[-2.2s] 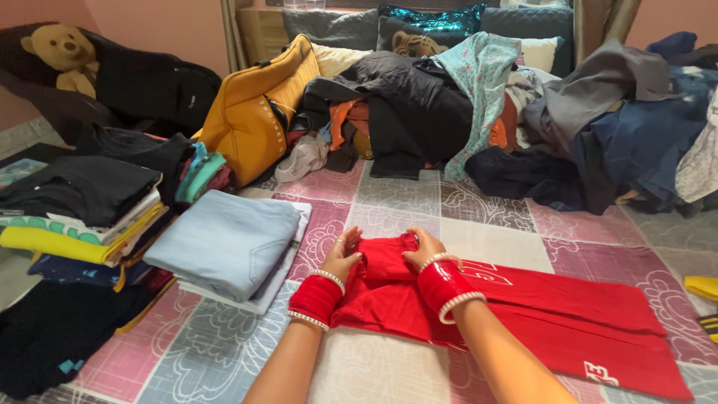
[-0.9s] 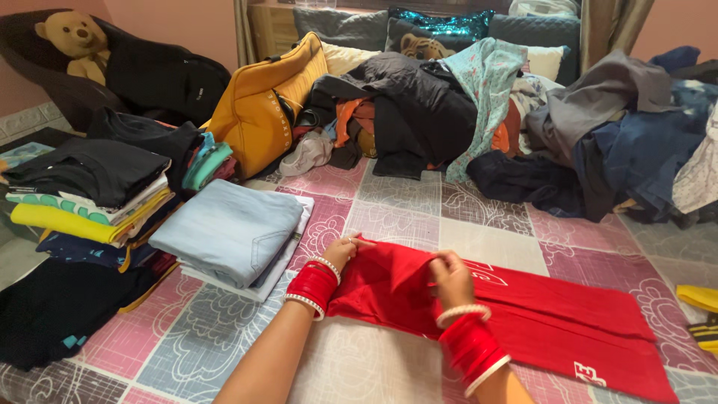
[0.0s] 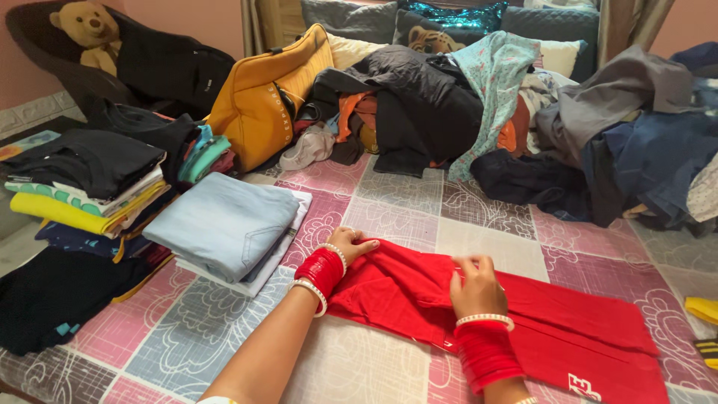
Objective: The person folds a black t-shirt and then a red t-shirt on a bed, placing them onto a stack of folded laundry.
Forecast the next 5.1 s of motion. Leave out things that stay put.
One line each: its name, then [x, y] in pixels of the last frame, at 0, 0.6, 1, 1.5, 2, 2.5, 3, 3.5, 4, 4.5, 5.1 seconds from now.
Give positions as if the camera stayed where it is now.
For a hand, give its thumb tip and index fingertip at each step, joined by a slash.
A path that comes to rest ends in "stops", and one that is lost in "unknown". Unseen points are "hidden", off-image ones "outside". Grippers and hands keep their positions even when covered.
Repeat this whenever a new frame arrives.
red t-shirt with white lettering: [510, 312] [492, 318] [491, 311] [491, 311] [465, 309] [476, 305] [473, 304] [438, 301] [399, 285] [393, 280] [411, 287]
left hand: [377, 244]/[367, 242] [411, 261]/[405, 251] [413, 268]/[405, 239] [421, 298]/[411, 245] [460, 278]/[445, 245] [464, 290]/[439, 244] [460, 286]/[438, 247] [450, 284]/[449, 274] [367, 263]/[370, 255] [359, 243]/[352, 226] [382, 249]/[363, 225]
right hand: [454, 280]/[451, 267] [395, 293]/[416, 255] [421, 296]/[419, 280] [409, 269]/[419, 247] [467, 274]/[484, 254] [607, 317]/[638, 315] [618, 312]/[627, 314] [493, 244]/[481, 237] [445, 280]/[449, 260] [398, 295]/[411, 260] [456, 269]/[468, 247]

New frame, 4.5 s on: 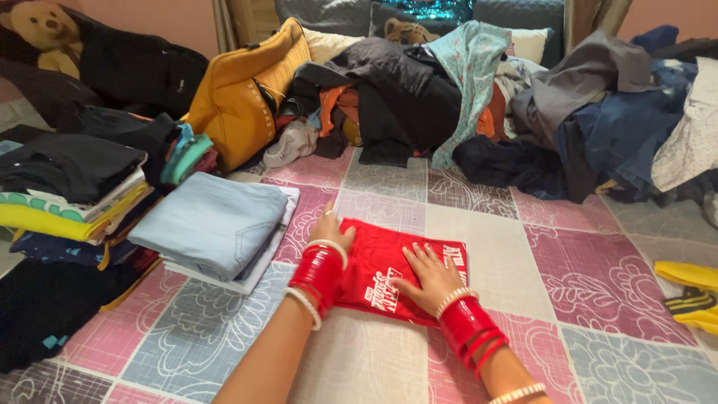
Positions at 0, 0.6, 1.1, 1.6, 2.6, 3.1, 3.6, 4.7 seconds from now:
red t-shirt with white lettering: [390, 269] [408, 275] [423, 273] [439, 279] [432, 284] [420, 269] [392, 273] [391, 272]
left hand: [354, 236]/[346, 219] [378, 239]/[357, 218] [391, 243]/[368, 222] [383, 243]/[373, 224] [397, 251]/[374, 226] [423, 270]/[413, 243] [407, 308]/[407, 273] [397, 243]/[385, 222]
right hand: [397, 283]/[407, 248] [451, 254]/[461, 232] [473, 262]/[469, 244] [397, 266]/[396, 246] [476, 290]/[499, 267] [455, 244]/[474, 216] [388, 244]/[383, 229] [361, 271]/[368, 238]

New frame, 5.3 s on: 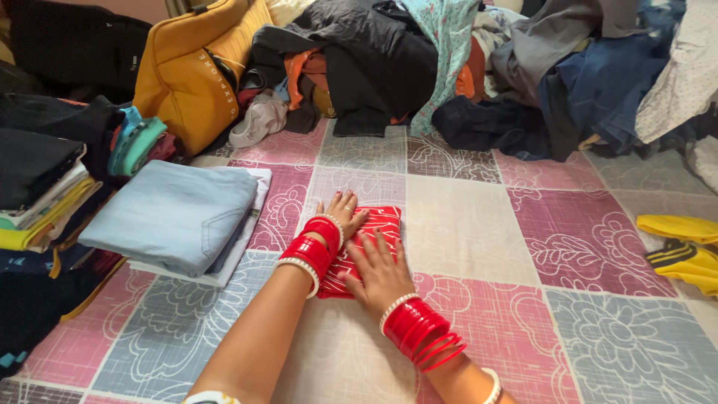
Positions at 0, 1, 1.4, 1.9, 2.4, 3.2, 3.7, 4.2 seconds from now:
red t-shirt with white lettering: [365, 247] [368, 224] [383, 238] [388, 233] [389, 244] [214, 162] outside outside
left hand: [358, 226]/[364, 209] [353, 190]/[355, 178] [315, 248]/[334, 235] [384, 240]/[371, 214] [360, 220]/[329, 208] [164, 145]/[177, 139] outside outside
right hand: [341, 277]/[352, 241] [392, 249]/[387, 222] [413, 288]/[392, 254] [388, 266]/[386, 238] [417, 244]/[447, 215] [290, 185]/[276, 164] [12, 83]/[59, 70] outside/[47, 92]

